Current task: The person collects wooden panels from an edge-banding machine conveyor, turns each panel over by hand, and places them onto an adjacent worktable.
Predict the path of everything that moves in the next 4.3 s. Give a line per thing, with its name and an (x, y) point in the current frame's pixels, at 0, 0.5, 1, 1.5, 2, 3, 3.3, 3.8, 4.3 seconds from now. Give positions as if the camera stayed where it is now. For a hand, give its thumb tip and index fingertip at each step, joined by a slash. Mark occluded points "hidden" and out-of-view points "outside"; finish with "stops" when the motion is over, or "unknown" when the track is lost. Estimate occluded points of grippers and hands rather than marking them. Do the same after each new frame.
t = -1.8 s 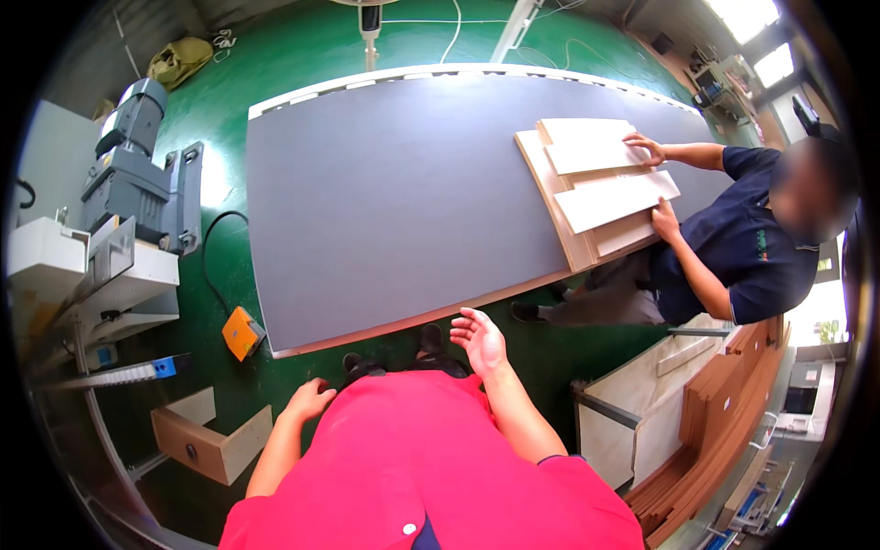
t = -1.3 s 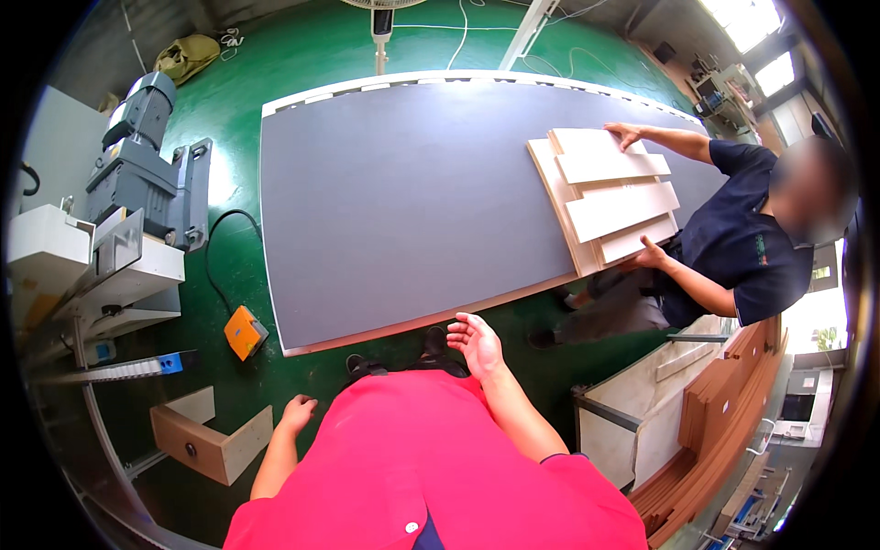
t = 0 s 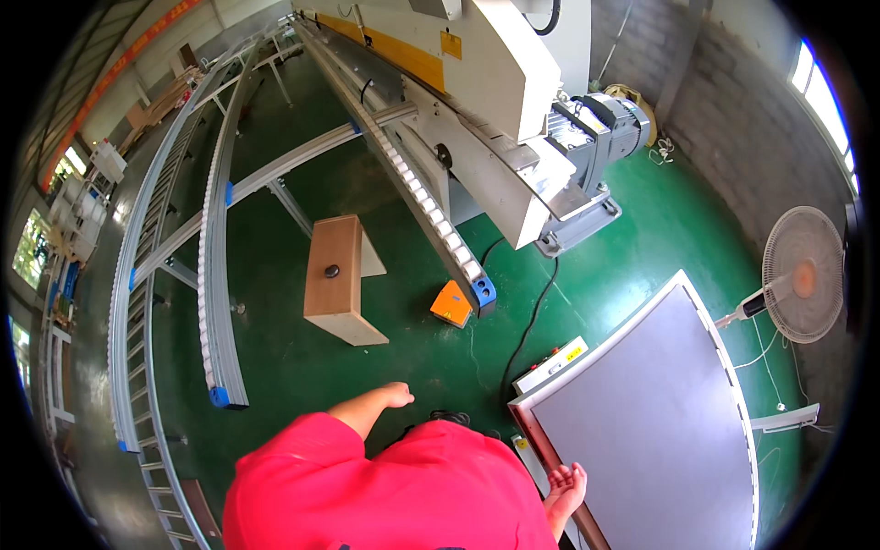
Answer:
left hand: (414, 401)/(407, 397) (423, 409)/(417, 404) (447, 379)/(444, 377) (547, 381)/(548, 377) (481, 389)/(475, 380) (390, 502)/(390, 507) (355, 463)/(360, 468) (362, 483)/(364, 489) (357, 473)/(361, 476)
right hand: (580, 470)/(576, 463) (584, 452)/(593, 445) (575, 455)/(584, 451) (579, 462)/(590, 458) (579, 402)/(589, 387) (551, 379)/(562, 371) (554, 376)/(562, 370) (554, 381)/(563, 373) (564, 378)/(568, 369)

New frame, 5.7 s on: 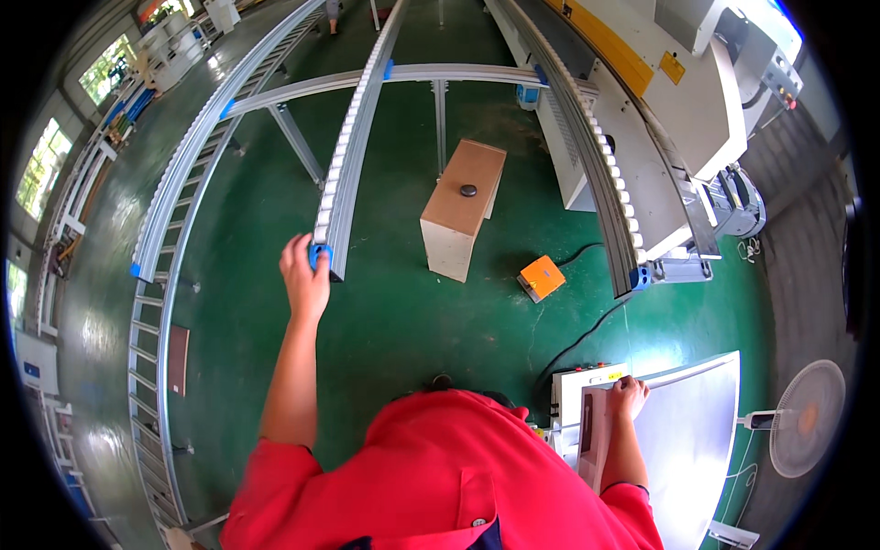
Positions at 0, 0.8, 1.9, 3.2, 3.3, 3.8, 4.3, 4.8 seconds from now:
left hand: (323, 253)/(306, 237) (349, 242)/(342, 216) (343, 228)/(329, 200) (341, 220)/(327, 198) (340, 222)/(326, 198) (341, 223)/(326, 202) (342, 218)/(325, 192) (342, 229)/(326, 198)

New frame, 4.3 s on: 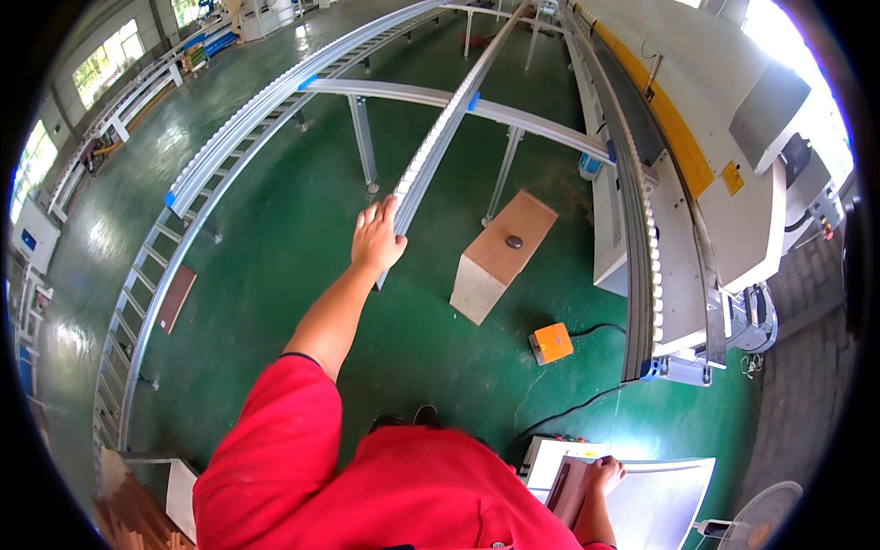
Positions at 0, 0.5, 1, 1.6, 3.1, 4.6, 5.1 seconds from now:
left hand: (399, 232)/(392, 202) (395, 242)/(389, 208) (396, 239)/(391, 208) (394, 241)/(389, 211) (375, 235)/(375, 204) (391, 235)/(387, 208) (387, 230)/(384, 203)

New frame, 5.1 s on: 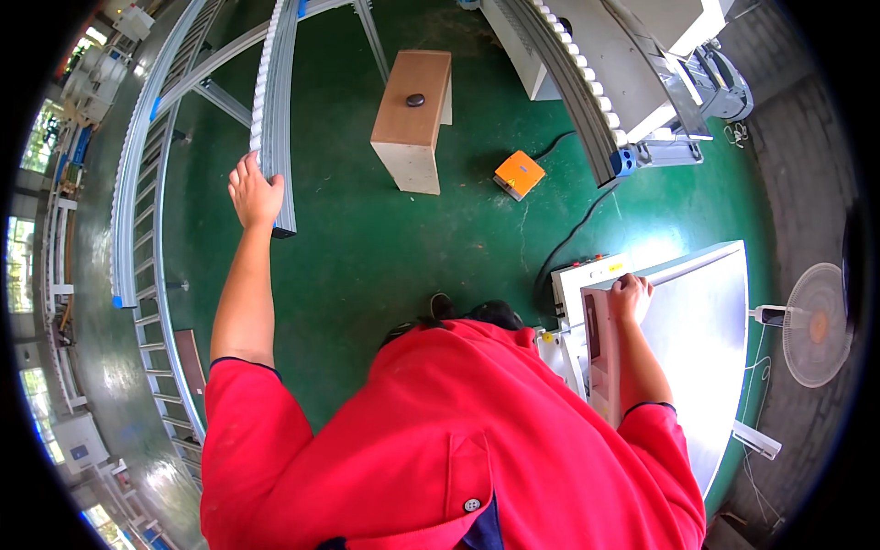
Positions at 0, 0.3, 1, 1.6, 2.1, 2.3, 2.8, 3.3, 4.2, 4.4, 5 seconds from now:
left hand: (272, 174)/(253, 153) (270, 176)/(251, 156) (264, 185)/(244, 164) (261, 191)/(245, 168) (263, 189)/(246, 168) (262, 189)/(245, 169) (260, 189)/(244, 170) (256, 187)/(242, 169) (262, 178)/(242, 164) (264, 179)/(243, 157) (350, 140)/(334, 110)

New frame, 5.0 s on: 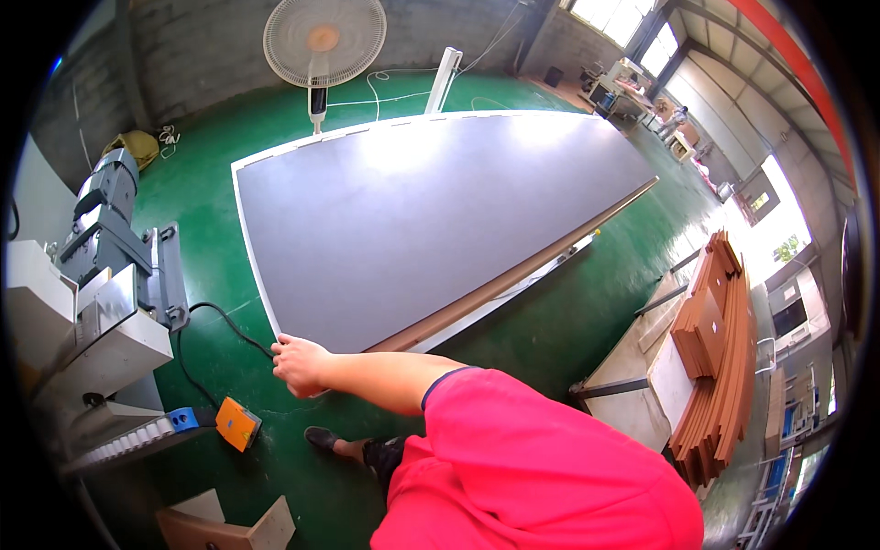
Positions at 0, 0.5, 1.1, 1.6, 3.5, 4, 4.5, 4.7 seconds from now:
right hand: (294, 384)/(295, 375) (295, 383)/(296, 376) (299, 394)/(295, 387) (301, 356)/(301, 352) stops

